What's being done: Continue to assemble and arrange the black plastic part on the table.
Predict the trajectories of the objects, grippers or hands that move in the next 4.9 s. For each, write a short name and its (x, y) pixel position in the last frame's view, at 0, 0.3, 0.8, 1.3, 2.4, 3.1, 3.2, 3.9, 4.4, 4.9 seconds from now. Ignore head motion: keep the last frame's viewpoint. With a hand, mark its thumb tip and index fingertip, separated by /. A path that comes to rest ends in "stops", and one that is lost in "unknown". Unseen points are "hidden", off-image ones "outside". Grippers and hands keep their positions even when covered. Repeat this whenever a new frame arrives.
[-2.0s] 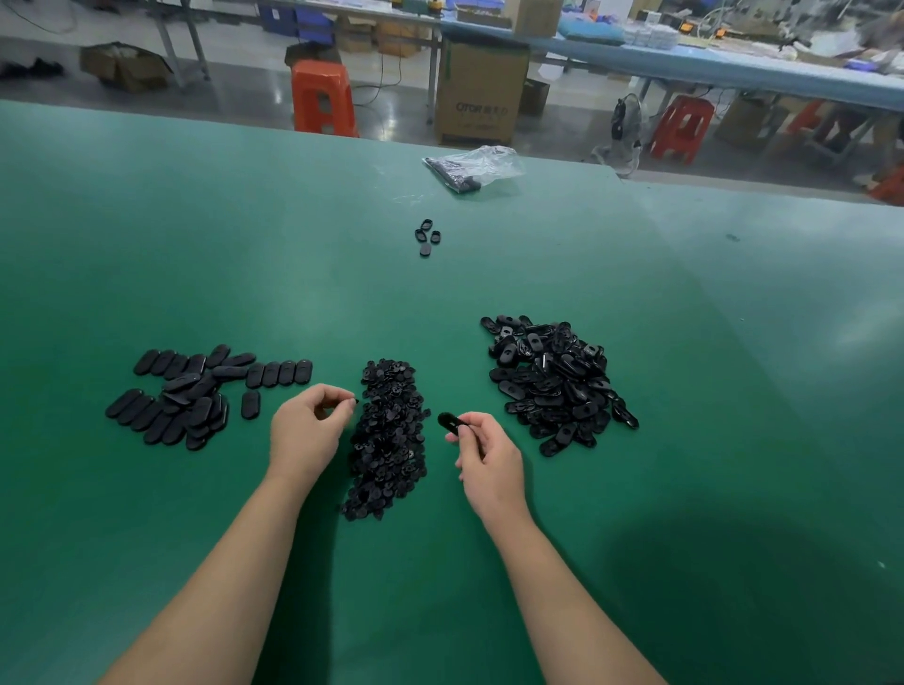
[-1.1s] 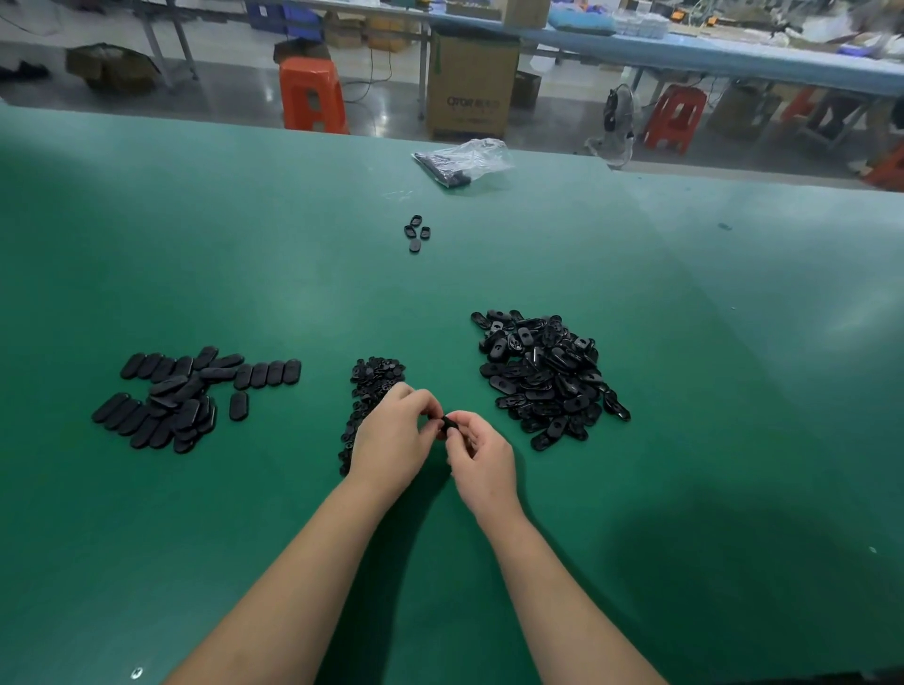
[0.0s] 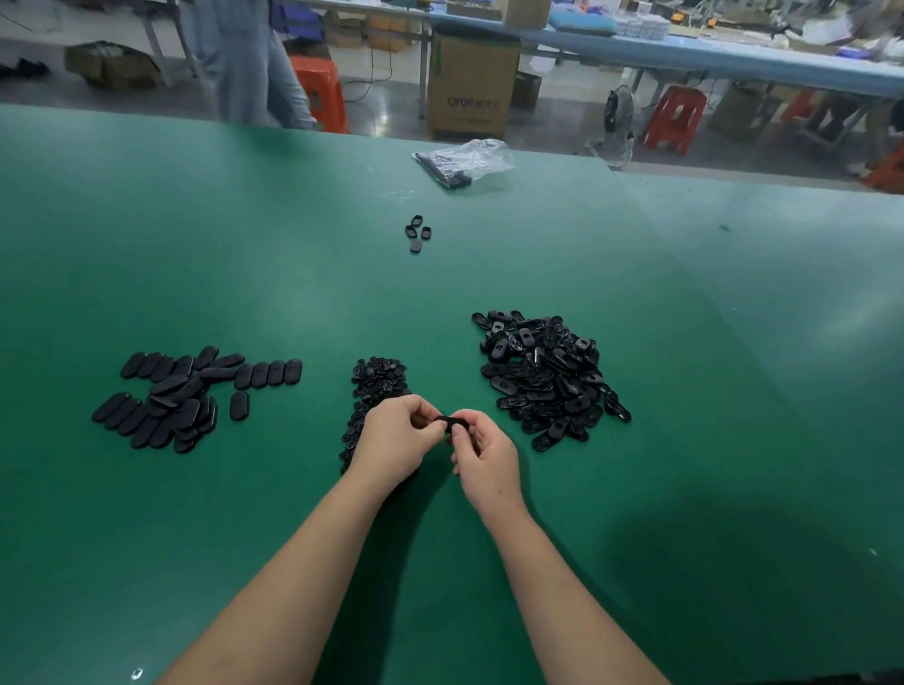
heap of black oval shells: (547, 376) (547, 376) (547, 376) (547, 376) (547, 376) (547, 376) (547, 376) (552, 374) (537, 400) (538, 405)
left hand: (441, 425)/(440, 428) (441, 426)/(439, 428) (445, 423)/(446, 426) (446, 425)/(452, 412) (325, 394)/(293, 365) (323, 385)/(316, 375) (325, 385)/(319, 376) (338, 386)/(317, 377) stops
right hand: (456, 429)/(447, 424) (456, 430)/(446, 424) (456, 424)/(450, 423) (462, 423)/(451, 422) (457, 425)/(447, 423) (452, 428)/(443, 426) (464, 406)/(456, 409) (464, 348)/(480, 323) (498, 337)/(524, 316) (500, 357)/(516, 343)

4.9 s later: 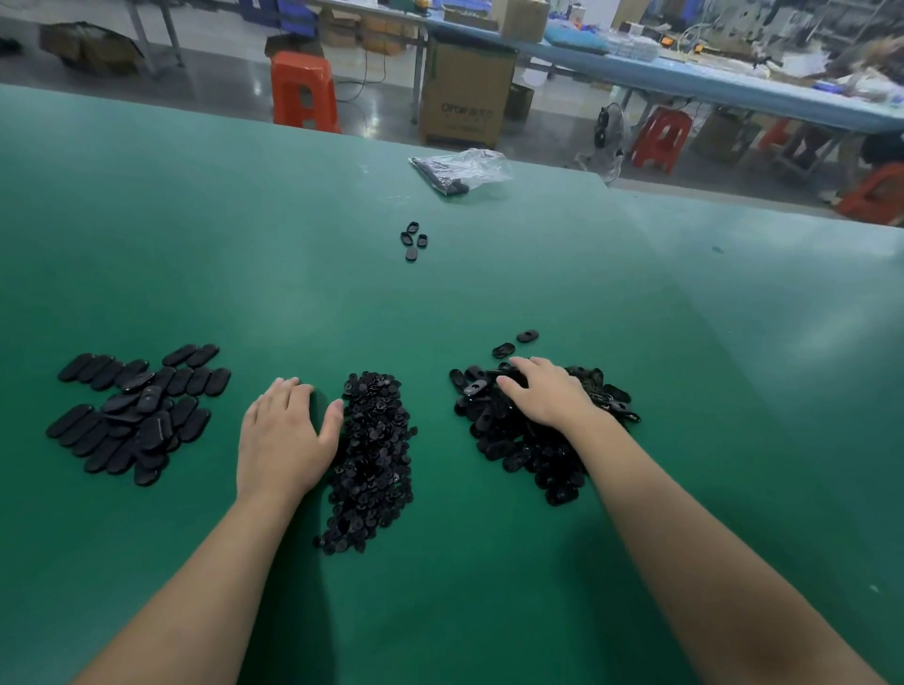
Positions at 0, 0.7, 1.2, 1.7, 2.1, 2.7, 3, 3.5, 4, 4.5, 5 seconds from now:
black oval plastic shell: hidden hidden (569, 383) (437, 440) (437, 443) (436, 444) (436, 443) (438, 436) (435, 432) (433, 431) (442, 435)
small black plastic insert: hidden hidden hidden hidden hidden (334, 417) (335, 416) (318, 414) (359, 402) (408, 423) hidden
left hand: (334, 405)/(307, 395) (333, 403)/(306, 394) (333, 404)/(305, 394) (320, 415)/(334, 385) (328, 414)/(335, 403) (321, 422)/(329, 414) (328, 426)/(328, 419) (317, 418)/(311, 424) (352, 409)/(356, 398) (397, 423)/(406, 422) (423, 432)/(433, 432)
right hand: (500, 376)/(515, 360) (562, 408)/(573, 387) (548, 383)/(553, 374) (443, 443)/(432, 434) (441, 443)/(431, 435) (441, 444)/(429, 436) (440, 445)/(429, 436) (441, 443)/(431, 429) stops

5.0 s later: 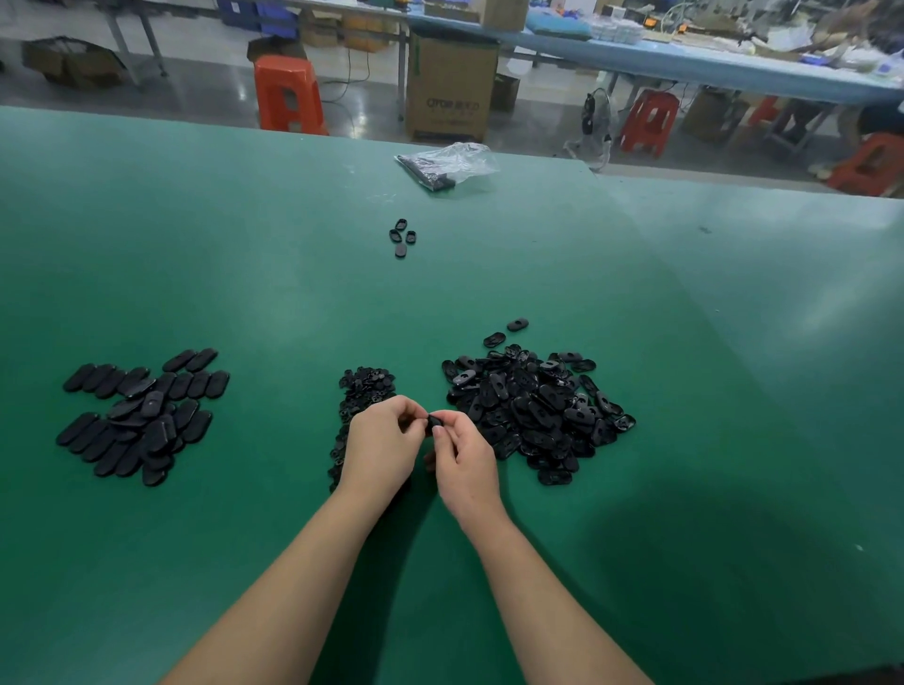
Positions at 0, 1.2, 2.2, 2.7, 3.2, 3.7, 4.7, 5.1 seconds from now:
black oval plastic shell: (435, 424) (443, 423) (438, 425) (286, 405) (226, 406) stops
left hand: (417, 421)/(426, 421) (428, 424)/(430, 422) (424, 426)/(431, 419) (289, 412)/(275, 411) (223, 420)/(218, 416) (326, 416)/(337, 405) (327, 413)/(323, 414) (327, 411)/(324, 414)
right hand: (438, 428)/(428, 421) (440, 427)/(431, 423) (439, 425)/(434, 426) (443, 420)/(431, 422) (436, 421)/(426, 427) (433, 424)/(424, 430) (465, 380)/(461, 372) (461, 372)/(470, 376)

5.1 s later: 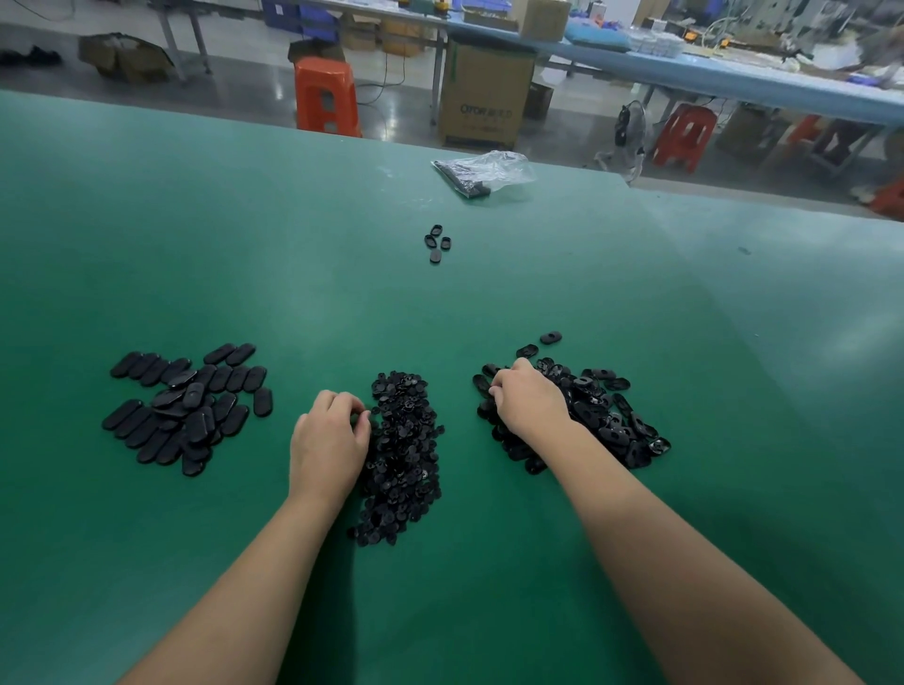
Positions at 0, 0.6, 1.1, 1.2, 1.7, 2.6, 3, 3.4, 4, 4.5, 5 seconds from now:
black oval plastic shell: hidden (466, 421) (464, 430) (460, 430) (449, 431) (458, 436) stops
left hand: (360, 413)/(357, 416) (356, 411)/(354, 419) (351, 410)/(358, 401) (348, 409)/(355, 395) (350, 406)/(358, 400) (444, 437)/(449, 434) (441, 434)/(450, 433) (443, 429)/(446, 431) (448, 433)/(457, 415) (447, 430)/(453, 419) (448, 434)/(454, 433)
right hand: (494, 382)/(502, 387) (470, 431)/(468, 421) (465, 437)/(458, 435) (465, 438)/(457, 429) (457, 438)/(451, 434) (456, 444)/(449, 435) (458, 443)/(449, 434) (460, 441)/(451, 432) (463, 435)/(456, 435) stops

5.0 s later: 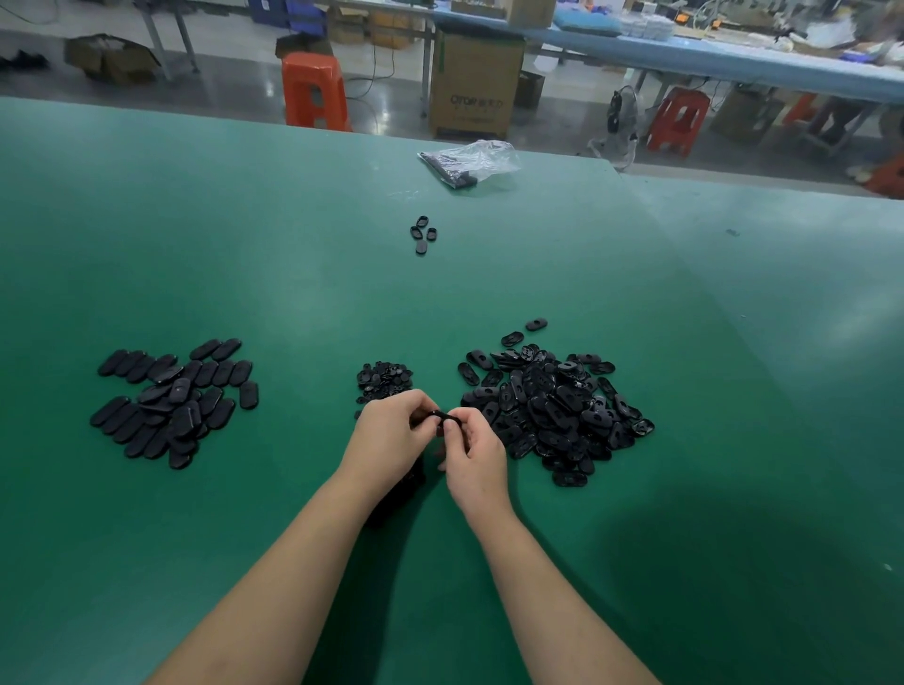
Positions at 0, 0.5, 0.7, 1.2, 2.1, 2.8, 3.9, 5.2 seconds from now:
black oval plastic shell: hidden hidden hidden hidden hidden hidden (503, 405) (447, 424)
left hand: (432, 420)/(437, 419) (435, 421)/(443, 417) (437, 419)/(445, 414) (433, 424)/(448, 404) (315, 394)/(325, 386) (343, 414)/(343, 416) (339, 409)/(340, 412) (327, 401)/(337, 396)
right hand: (448, 424)/(440, 424) (448, 423)/(443, 421) (450, 422)/(444, 419) (450, 419)/(443, 417) (445, 418)/(438, 418) (431, 434)/(421, 432) (501, 410)/(504, 410) (444, 425)/(446, 427)

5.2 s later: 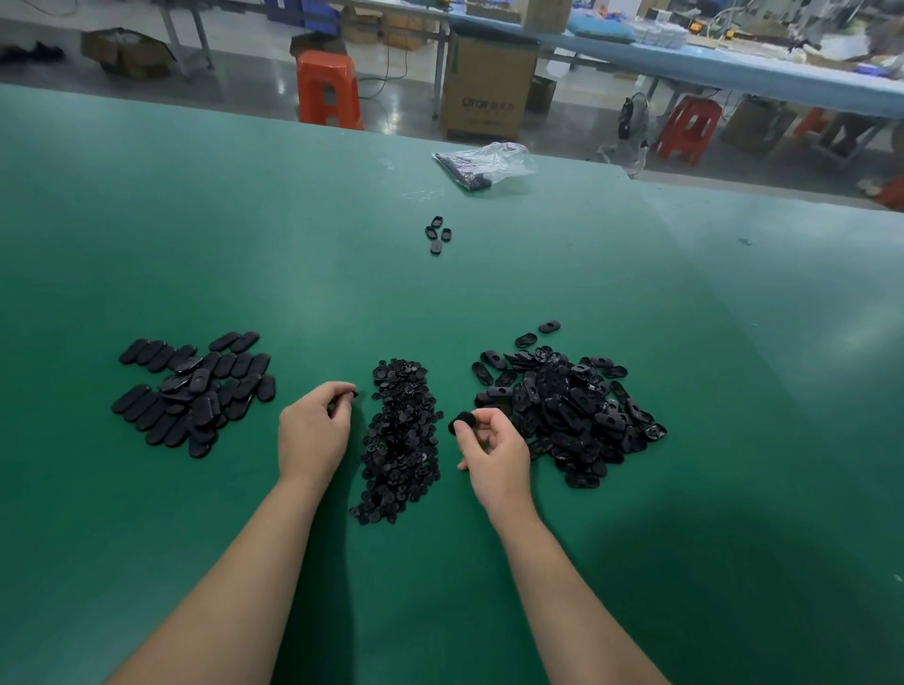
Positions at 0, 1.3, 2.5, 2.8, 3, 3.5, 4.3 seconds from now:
black oval plastic shell: (462, 422) (463, 415) (466, 413) (467, 413) (468, 413) (472, 412) (434, 398)
left hand: (344, 396)/(353, 391) (444, 414)/(453, 412) (461, 418)/(460, 417) (456, 419)/(461, 419) (457, 417)/(460, 419) (460, 414)/(463, 415) (431, 407)/(432, 390)
right hand: (459, 423)/(461, 425) (464, 422)/(457, 413) (472, 419)/(461, 415) (473, 419)/(460, 414) (474, 421)/(461, 412) stops

